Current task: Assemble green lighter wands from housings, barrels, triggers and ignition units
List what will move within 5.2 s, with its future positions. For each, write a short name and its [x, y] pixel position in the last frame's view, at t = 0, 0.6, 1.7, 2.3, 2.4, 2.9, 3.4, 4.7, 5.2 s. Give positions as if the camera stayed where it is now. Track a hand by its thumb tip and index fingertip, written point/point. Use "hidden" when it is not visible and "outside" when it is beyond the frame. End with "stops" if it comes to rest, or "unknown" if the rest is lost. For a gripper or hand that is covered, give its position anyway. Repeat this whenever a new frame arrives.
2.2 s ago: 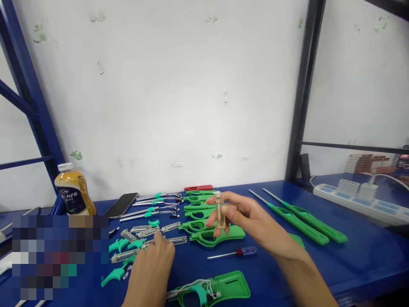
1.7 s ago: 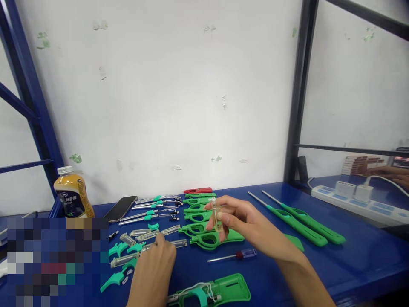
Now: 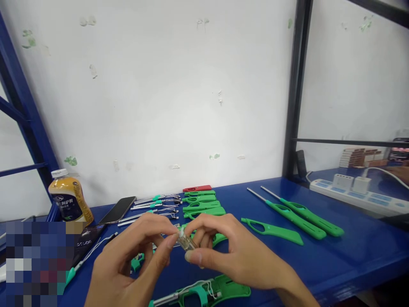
clear plastic fuel tank: [186, 241] [188, 240] [202, 236] [221, 235] [222, 251] [225, 266] [227, 259] [221, 270] [221, 270]
left hand: [171, 234]/[173, 239] [168, 234]/[172, 236] [182, 234]/[191, 237] [195, 259]/[200, 274] [192, 265]/[201, 274] [198, 281]/[208, 280] [200, 275]/[208, 281] [202, 274]/[213, 277] [202, 275]/[212, 281]
right hand: [182, 269]/[180, 247] [184, 264]/[182, 245] [202, 249]/[203, 245] [222, 243]/[219, 248] [217, 261]/[211, 257] [214, 269]/[211, 280] [216, 278]/[207, 256] [219, 271]/[210, 273] [219, 271]/[210, 272]

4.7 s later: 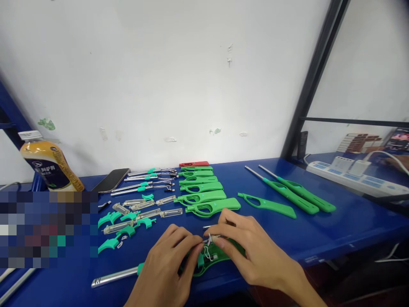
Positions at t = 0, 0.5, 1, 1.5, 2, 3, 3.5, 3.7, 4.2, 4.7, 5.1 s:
right hand: [214, 239]/[205, 240] [214, 239]/[205, 239] [216, 239]/[205, 240] [215, 241]/[205, 242] [215, 241]/[205, 244] [214, 243]/[205, 245] [212, 248]/[199, 241] [211, 250]/[197, 240] [210, 245]/[198, 232] [215, 237]/[204, 235] [213, 242]/[203, 237]

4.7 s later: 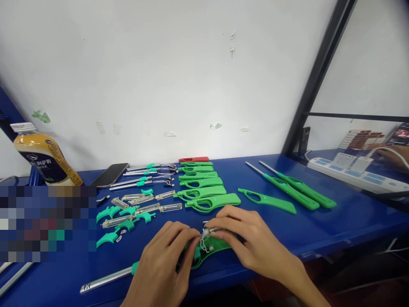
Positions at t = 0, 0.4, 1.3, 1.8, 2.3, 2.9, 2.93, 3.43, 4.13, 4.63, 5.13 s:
left hand: [194, 235]/[203, 238] [194, 239]/[205, 241] [191, 238]/[204, 240] [191, 239]/[201, 240] [182, 251]/[194, 233] [183, 262]/[195, 242] [183, 262]/[195, 242] [184, 266]/[193, 242] [186, 262]/[195, 234] [184, 256]/[195, 239] [184, 257]/[195, 239]
right hand: [215, 231]/[204, 229] [213, 237]/[203, 231] [214, 239]/[204, 233] [214, 235]/[203, 230] [213, 233]/[206, 227] [213, 230]/[208, 229] [213, 229]/[208, 229] [213, 229]/[210, 228] [214, 230]/[211, 234] [214, 232]/[210, 238] [217, 231]/[209, 238]

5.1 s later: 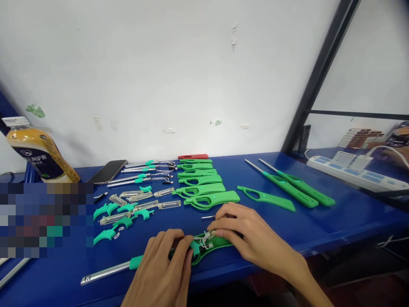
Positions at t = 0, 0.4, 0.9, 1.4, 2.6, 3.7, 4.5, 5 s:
left hand: [182, 254]/[194, 237] [184, 252]/[193, 237] [185, 251]/[193, 229] [184, 249]/[192, 237] [184, 249]/[196, 235] [174, 259]/[199, 237] [170, 261]/[205, 238] [181, 249]/[201, 229]
right hand: [216, 228]/[207, 235] [215, 228]/[207, 234] [216, 226]/[208, 235] [215, 225]/[206, 234] [217, 230]/[210, 239] [217, 232]/[212, 242] [217, 235]/[211, 236] [221, 225]/[218, 230]

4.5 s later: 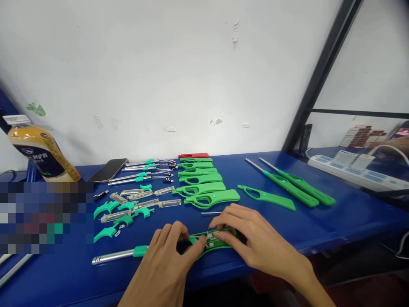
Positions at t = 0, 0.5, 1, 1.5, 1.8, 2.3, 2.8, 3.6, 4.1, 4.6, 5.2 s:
green housing cover half: [267, 197] [267, 197] [267, 197] [267, 197] [267, 197] [267, 197] [267, 197] [267, 197] [267, 196] [271, 193] [202, 239]
left hand: [170, 258]/[206, 236] [182, 247]/[201, 228] [183, 246]/[199, 234] [179, 249]/[201, 236] [181, 247]/[200, 230] [180, 248]/[200, 233] [177, 254]/[202, 238] [175, 263]/[202, 239] [178, 249]/[198, 234] [176, 246]/[196, 228] [169, 240]/[179, 222]
right hand: [217, 233]/[211, 234] [222, 223]/[218, 228] [218, 227]/[218, 233] [217, 238]/[206, 237] [217, 238]/[206, 242] [216, 237]/[204, 241] [217, 239]/[205, 245] [218, 235]/[205, 237] [259, 196]/[255, 185] [267, 192]/[264, 188] [211, 248]/[202, 237]

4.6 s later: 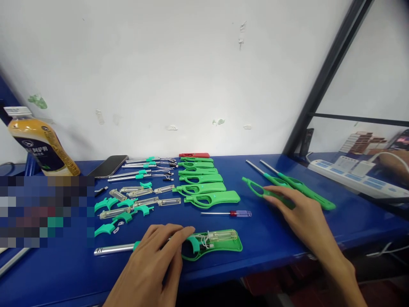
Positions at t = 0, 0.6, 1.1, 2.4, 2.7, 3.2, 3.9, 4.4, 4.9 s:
green lighter housing with metal barrel and trigger: [203, 244] [201, 245] [200, 246] [203, 248] [203, 248] [203, 251] [207, 256] [210, 259] [205, 248]
green housing cover half: [272, 195] [203, 239] [201, 243] [203, 246] [203, 246] [203, 248] [208, 254] [211, 257] [207, 245]
left hand: [176, 246]/[196, 228] [169, 239]/[179, 221] [164, 236]/[180, 236] [163, 239]/[179, 246] [157, 244]/[179, 242] [141, 246]/[159, 227] [148, 255]/[183, 239] [152, 258]/[184, 244] [149, 239]/[180, 229]
right hand: [268, 195]/[264, 191] [211, 248]/[202, 237] [203, 253]/[195, 244] [203, 255]/[194, 255] [196, 262]/[198, 260] [198, 267]/[202, 258] [199, 281]/[193, 248] [200, 289]/[196, 253] [206, 253]/[202, 231]

